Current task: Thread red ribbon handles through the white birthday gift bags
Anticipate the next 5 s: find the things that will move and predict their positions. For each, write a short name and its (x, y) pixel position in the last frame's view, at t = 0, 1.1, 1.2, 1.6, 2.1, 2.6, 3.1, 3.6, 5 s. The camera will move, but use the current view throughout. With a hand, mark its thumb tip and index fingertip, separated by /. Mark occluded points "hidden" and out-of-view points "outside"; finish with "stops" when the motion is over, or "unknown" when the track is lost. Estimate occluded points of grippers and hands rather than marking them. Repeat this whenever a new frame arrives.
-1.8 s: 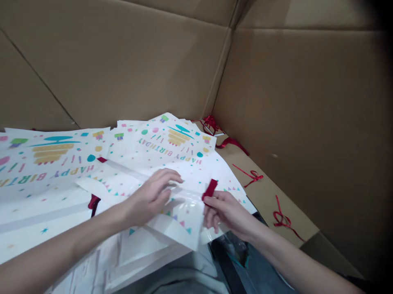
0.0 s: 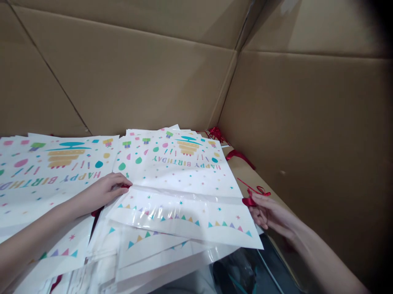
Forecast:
red ribbon handle: (248, 202) (243, 198) (242, 198) (240, 199) (238, 200) (244, 204) (245, 203) (245, 196) (253, 200)
left hand: (130, 188)/(133, 188) (132, 186)/(131, 192) (131, 187)/(131, 193) (130, 188)/(130, 194) (129, 188)/(132, 192) (129, 190)/(130, 193) (128, 189)/(125, 194) (129, 189)/(126, 196) (129, 192)/(129, 196)
right hand: (247, 197)/(251, 207) (239, 196)/(245, 206) (239, 197)/(245, 206) (237, 197)/(243, 206) (236, 199)/(244, 211) (237, 211)/(238, 203) (237, 206)/(244, 205) (235, 200)/(244, 207) (237, 203)/(243, 207)

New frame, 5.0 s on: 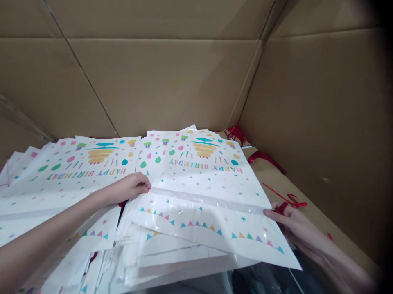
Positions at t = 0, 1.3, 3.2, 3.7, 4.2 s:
red ribbon handle: (281, 208) (288, 205) (288, 203) (292, 204) (292, 206)
left hand: (149, 188)/(149, 192) (150, 185)/(150, 191) (151, 187)/(149, 192) (150, 194)/(149, 200) (154, 192)/(149, 198)

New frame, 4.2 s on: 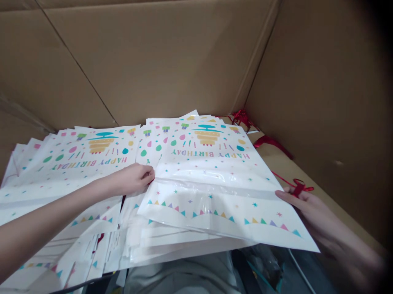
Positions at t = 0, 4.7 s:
white birthday gift bag: (212, 176) (208, 168)
red ribbon handle: (298, 189) (282, 189)
left hand: (154, 179)/(149, 185) (153, 175)/(157, 178)

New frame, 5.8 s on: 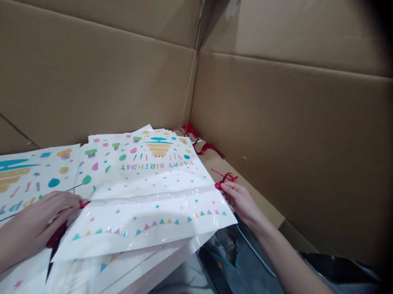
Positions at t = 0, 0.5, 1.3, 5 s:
white birthday gift bag: (154, 186) (157, 187) (160, 189) (146, 197)
red ribbon handle: (219, 186) (211, 198) (211, 200) (179, 224)
right hand: (219, 184)/(219, 190) (215, 197)/(209, 194) (217, 200)/(212, 202) (193, 227)/(188, 235)

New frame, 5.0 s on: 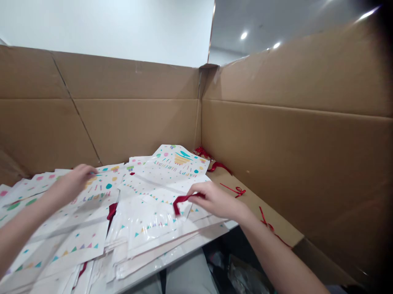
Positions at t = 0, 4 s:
red ribbon handle: (184, 199) (217, 200)
left hand: (90, 176)/(93, 178) (132, 184)/(135, 181)
right hand: (192, 201)/(189, 207) (217, 200)/(217, 201)

